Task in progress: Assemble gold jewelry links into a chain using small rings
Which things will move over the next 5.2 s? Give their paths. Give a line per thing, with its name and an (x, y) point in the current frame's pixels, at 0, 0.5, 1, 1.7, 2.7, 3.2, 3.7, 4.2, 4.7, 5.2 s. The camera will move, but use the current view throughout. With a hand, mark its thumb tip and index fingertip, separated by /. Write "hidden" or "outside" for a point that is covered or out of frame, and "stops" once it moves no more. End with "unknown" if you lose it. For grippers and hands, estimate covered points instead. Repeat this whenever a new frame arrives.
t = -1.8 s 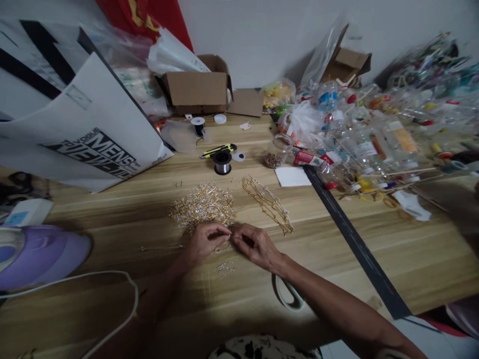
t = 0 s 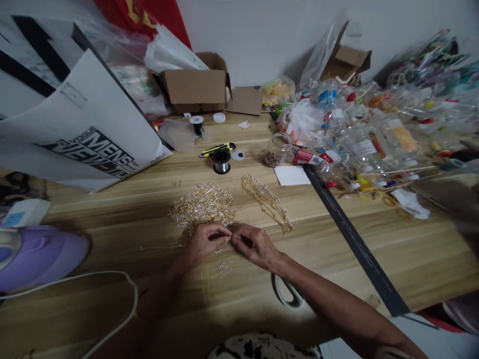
left hand: (230, 239)/(231, 238) (230, 239)/(231, 238) (229, 235)/(229, 238) (232, 238)/(231, 242) (230, 236)/(230, 241) (217, 226)/(220, 229) (216, 227)/(218, 229) stops

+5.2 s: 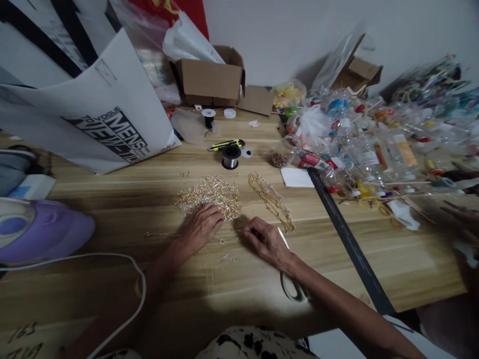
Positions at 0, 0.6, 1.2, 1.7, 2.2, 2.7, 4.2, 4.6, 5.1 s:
thin gold chain piece: (242, 231) (242, 238) (226, 243) (238, 239) (230, 224) stops
right hand: (248, 232)/(247, 236) (244, 241)/(246, 247) (230, 243)/(229, 250) (240, 241)/(239, 247) (233, 225)/(232, 229) (236, 225)/(233, 225) (237, 226)/(234, 229) stops

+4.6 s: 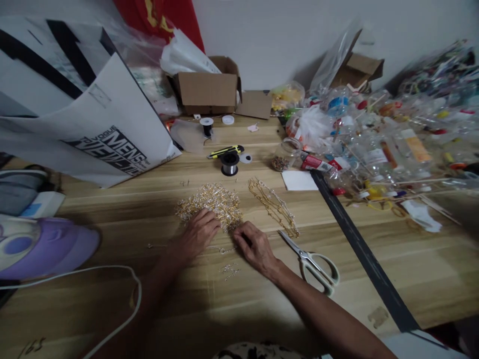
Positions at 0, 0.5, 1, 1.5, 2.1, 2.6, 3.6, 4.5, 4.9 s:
small gold link: hidden hidden (219, 224) (220, 232) (229, 231) (231, 231) stops
left hand: (219, 226)/(218, 231) (220, 226)/(219, 232) (219, 223)/(220, 227) (221, 235)/(220, 237) (229, 232)/(228, 233) (230, 233)/(231, 232) stops

